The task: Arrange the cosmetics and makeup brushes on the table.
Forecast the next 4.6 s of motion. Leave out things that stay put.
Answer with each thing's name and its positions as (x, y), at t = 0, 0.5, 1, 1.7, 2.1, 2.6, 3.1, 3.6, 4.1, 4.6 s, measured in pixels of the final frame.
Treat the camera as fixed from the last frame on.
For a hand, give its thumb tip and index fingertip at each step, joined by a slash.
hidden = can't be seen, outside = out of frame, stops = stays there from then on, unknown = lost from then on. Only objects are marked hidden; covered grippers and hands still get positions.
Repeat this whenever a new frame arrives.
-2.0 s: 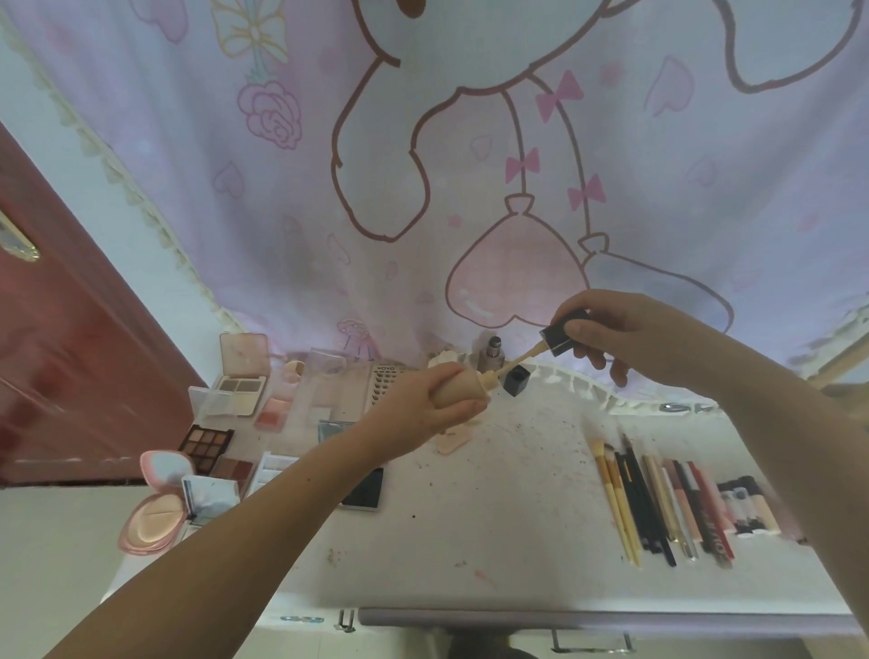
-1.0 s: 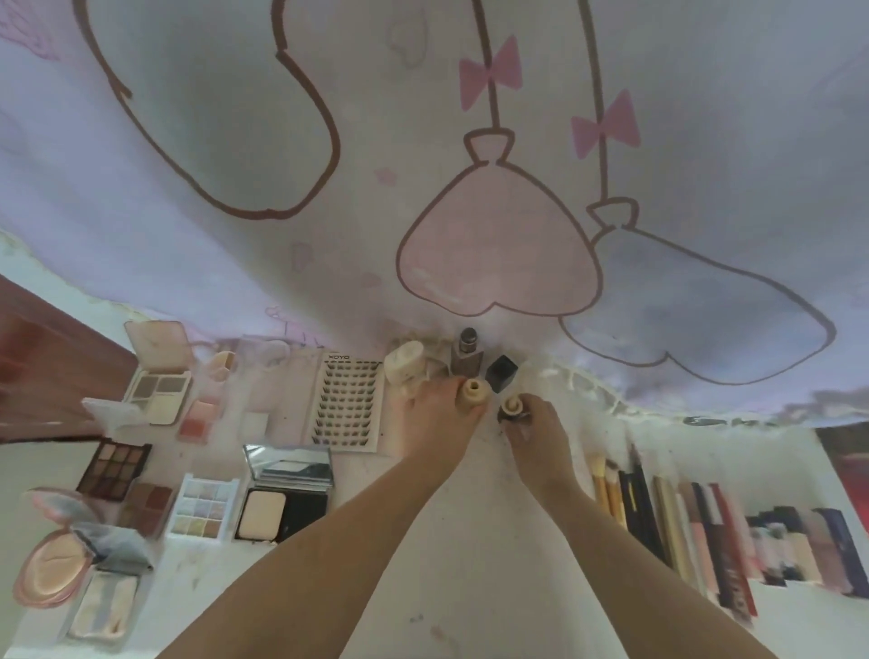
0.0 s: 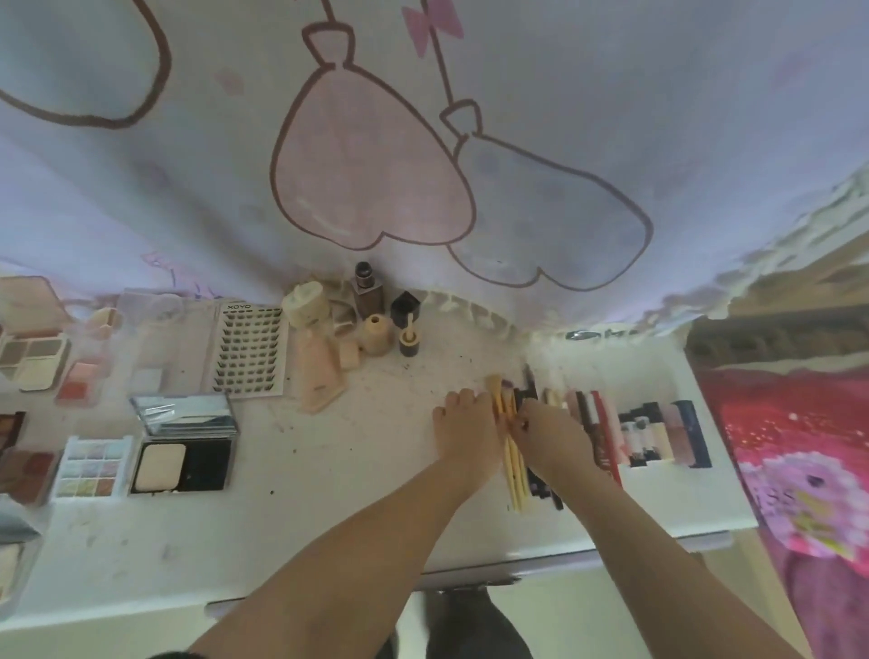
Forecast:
yellow brush with light bristles: (505, 442) (429, 424) (289, 444) (257, 480) stops
yellow brush with dark bristles: (516, 443) (504, 396) (352, 449) (314, 474) (289, 491) stops
thin wooden makeup brush: hidden hidden hidden (510, 422) (521, 414) (482, 410) (341, 444) (314, 489) stops
black eyeliner pencil: (527, 446) (527, 446) (527, 446) (527, 446) (527, 446) (520, 447) (412, 476) (366, 448) (354, 440) (334, 453)
black pencil cap: hidden hidden hidden hidden hidden hidden (410, 428) (379, 414) (380, 405) (362, 470)
left hand: (499, 405)/(486, 403) (432, 436)/(415, 441) (288, 445)/(270, 446) (363, 423)/(350, 419) (519, 420)/(497, 410) (478, 423)/(458, 414) (337, 453)/(327, 445) (379, 458)/(376, 475) (361, 431)/(369, 461) (336, 456)/(330, 443)
right hand: (514, 410)/(519, 426) (498, 413)/(501, 420) (338, 445)/(356, 458) (431, 416)/(441, 427) (541, 406)/(532, 416) (501, 413)/(516, 421) (408, 433)/(427, 448) (383, 421)/(381, 439) (383, 395)/(374, 416) (360, 444)/(377, 472)

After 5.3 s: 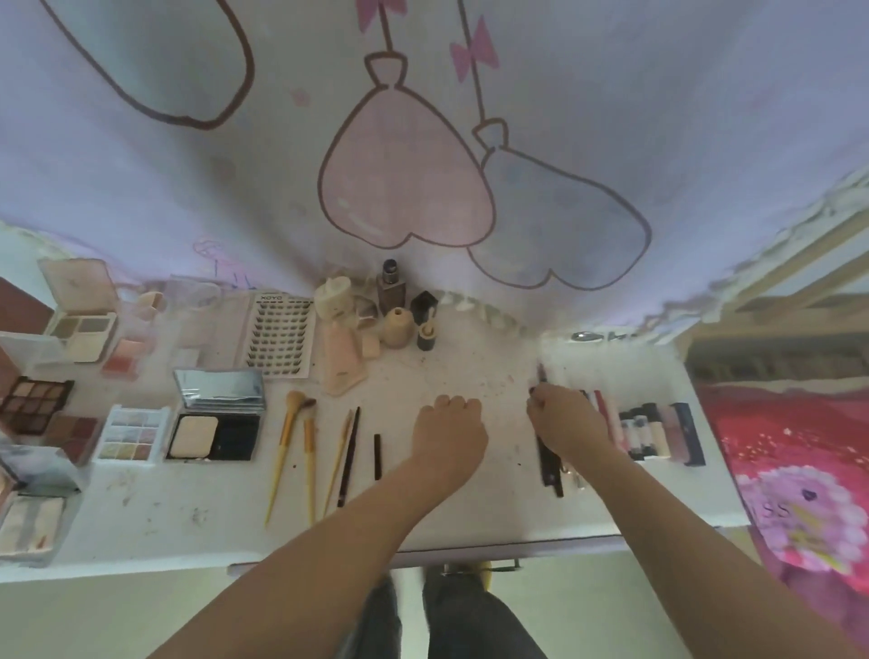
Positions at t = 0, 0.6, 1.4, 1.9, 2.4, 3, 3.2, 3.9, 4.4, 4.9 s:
black brush with gold ferrule: (545, 459) (528, 432) (414, 410) (392, 433) stops
slim black eyeliner pencil: (554, 465) (554, 465) (542, 437) (532, 412) (480, 471) (418, 437) (389, 431) stops
black pencil cap: hidden hidden hidden (531, 382) (511, 362) (447, 447) (417, 441) (400, 444) stops
long black eyebrow pencil: (557, 474) (557, 474) (557, 474) (557, 474) (557, 474) (557, 474) (557, 474) (552, 427) (497, 423) (426, 450)
clear pencil cap: hidden hidden hidden hidden hidden hidden hidden hidden (496, 358) (481, 416)
left hand: (478, 412)/(469, 406) (517, 415)/(504, 414) (436, 428)/(423, 417) (528, 424)/(521, 441) (477, 445)/(476, 476) (405, 449)/(407, 454) (384, 445)/(383, 455) (536, 410)/(518, 409) (495, 385)/(496, 422) (435, 408)/(428, 426)
right hand: (536, 393)/(536, 408) (540, 403)/(548, 399) (543, 404)/(548, 396) (520, 398)/(534, 414) (516, 340)/(512, 355) (449, 444)/(458, 457) (422, 444)/(429, 458) (529, 358)/(543, 362) (489, 354)/(497, 371) (478, 412)/(476, 411)

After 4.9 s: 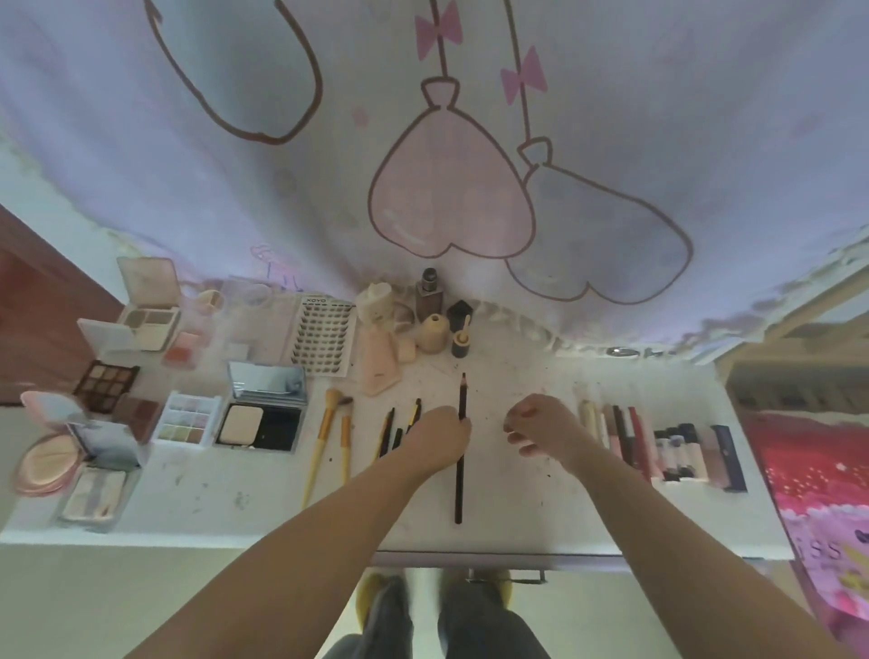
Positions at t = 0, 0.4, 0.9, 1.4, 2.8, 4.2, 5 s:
long black eyebrow pencil: (460, 448) (437, 435) (471, 440) stops
clear pencil cap: (511, 425) (472, 437) (488, 435) (505, 433) stops
gold mascara tube: (588, 419) (588, 419) (588, 419) (593, 459) (513, 428) (478, 452) (467, 436)
mascara wand with gold handle: hidden hidden hidden hidden (543, 427) (622, 425) (491, 432)
left hand: (465, 414)/(458, 431) (451, 399)/(431, 417) (508, 400)/(494, 406) (582, 428)/(557, 416) (502, 418)/(501, 434) (492, 442)/(487, 447) (475, 407)/(450, 413)
right hand: (509, 420)/(507, 420) (473, 430)/(481, 446) (569, 388)/(574, 400) (566, 393)/(578, 392) (520, 412)/(515, 419) (616, 428)/(609, 419) (484, 438)/(496, 450)

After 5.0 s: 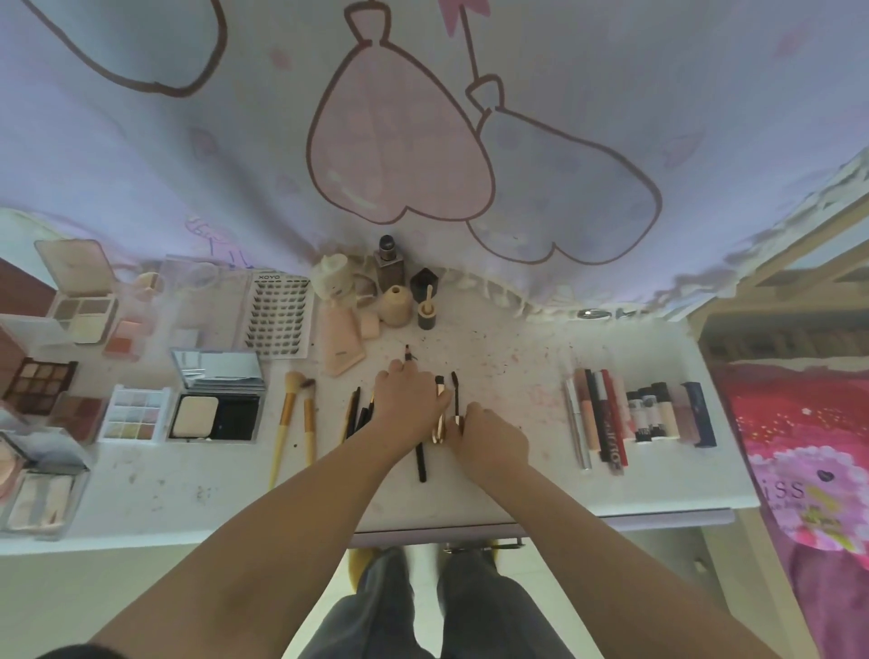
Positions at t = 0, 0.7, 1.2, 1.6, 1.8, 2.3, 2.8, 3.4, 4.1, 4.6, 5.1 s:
mascara wand with gold handle: (456, 409) (453, 428) stops
silver mascara tube: (577, 424) (580, 433) (516, 376) (488, 397) (481, 397) (494, 388) (499, 384) (482, 383) (482, 409) (466, 394) (461, 412)
mascara wand with silver handle: hidden hidden (518, 363) (512, 378) (503, 379) (517, 368) (522, 365) (531, 362) (526, 397) (469, 411) (463, 420)
pink cosmetic tube: (589, 419) (589, 419) (589, 419) (589, 419) (589, 419) (589, 419) (589, 419) (589, 419) (589, 419) (589, 419) (589, 390)
left hand: (445, 380)/(420, 388) (578, 410)/(547, 394) (512, 378)/(503, 387) (483, 391)/(481, 404) (483, 390)/(477, 401) (496, 379)/(488, 390) (503, 374)/(493, 386) (489, 377)/(477, 391) (484, 388)/(464, 395) (467, 384)/(447, 391) (589, 399)/(568, 392)
right hand: (455, 412)/(468, 423) (558, 371)/(572, 383) (526, 351)/(533, 366) (508, 359)/(504, 389) (506, 372)/(514, 398) (520, 353)/(524, 391) (528, 361)/(526, 377) (551, 363)/(554, 376) (531, 413)/(530, 418) (468, 417)/(482, 429) (592, 365)/(594, 377)

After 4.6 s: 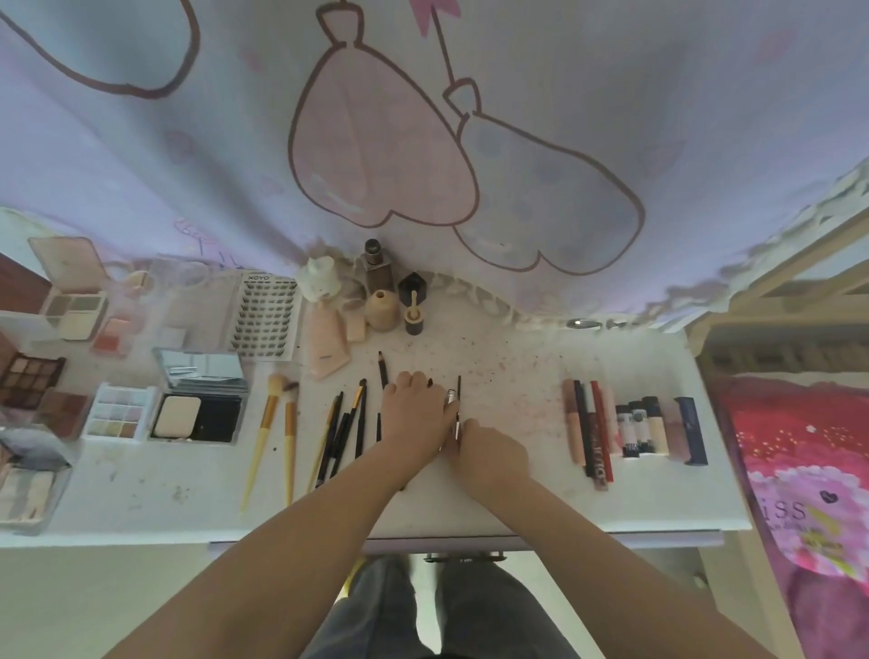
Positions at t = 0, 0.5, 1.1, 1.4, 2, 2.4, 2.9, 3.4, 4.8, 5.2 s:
pink cosmetic tube: (573, 423) (574, 403) (535, 396) (520, 404) (487, 462) (509, 448) (518, 430) (523, 427) (477, 407) (474, 425)
applicator wand with pinkish-brown handle: hidden hidden (543, 387) (533, 397) (507, 452) (528, 440) (541, 422) (547, 419) (490, 415) (485, 423)
left hand: (451, 392)/(433, 398) (576, 411)/(556, 403) (528, 405)/(519, 409) (510, 397)/(502, 402) (486, 439)/(491, 466) (507, 433)/(506, 445) (516, 422)/(509, 425) (519, 415)/(513, 418) (474, 396)/(453, 400) (563, 403)/(545, 401)
right hand: (451, 425)/(466, 437) (581, 376)/(583, 388) (532, 368)/(538, 396) (530, 369)/(525, 396) (512, 419)/(504, 438) (531, 417)/(525, 436) (540, 398)/(530, 427) (553, 395)/(540, 416) (486, 421)/(492, 434) (582, 359)/(590, 371)

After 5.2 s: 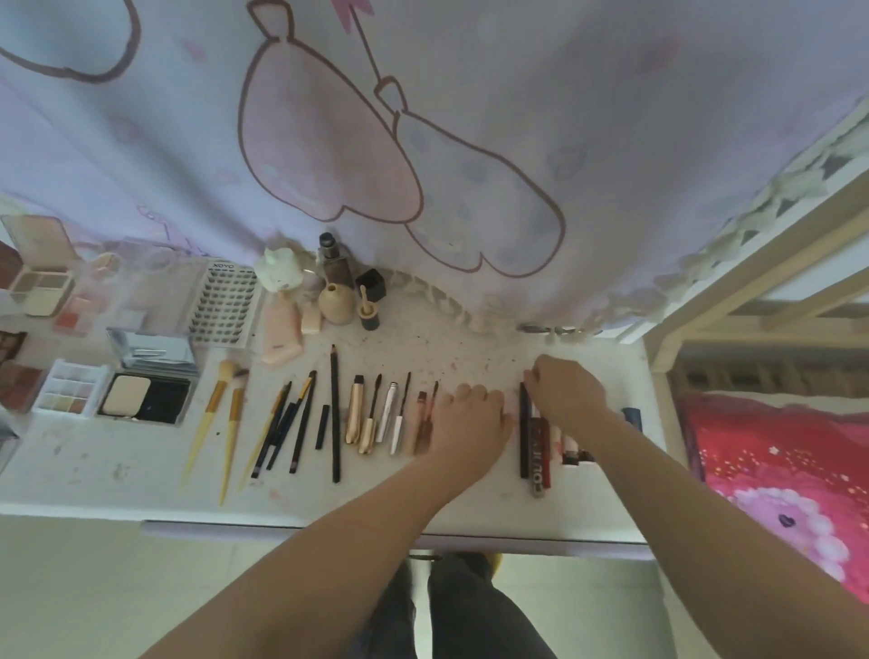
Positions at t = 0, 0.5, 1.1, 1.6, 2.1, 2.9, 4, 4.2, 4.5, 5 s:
black eyeliner pen: (524, 431) (501, 402) (472, 389) (457, 386) (449, 405) (435, 433) stops
black eyeliner pen cap: hidden hidden (496, 393) (486, 413) (468, 415) (445, 424) stops
dark red lettered tube with silver cap: (536, 454) (536, 454) (536, 454) (536, 454) (536, 454) (528, 418) (504, 395) (504, 396) (504, 393) (501, 388)
left hand: (506, 406)/(492, 403) (510, 407)/(487, 407) (475, 399)/(462, 405) (450, 409)/(448, 415) (445, 406)/(432, 404) (528, 421)/(506, 416) (493, 398)/(490, 393) (491, 399)/(490, 393) (487, 396)/(486, 388) (485, 390)/(481, 386)
right hand: (530, 363)/(540, 376) (500, 366)/(527, 386) (485, 377)/(486, 414) (496, 414)/(484, 414) (467, 409)/(473, 419) (536, 380)/(544, 394) (519, 386)/(521, 405) (519, 386)/(524, 408) (522, 383)/(528, 406) (531, 378)/(530, 399)

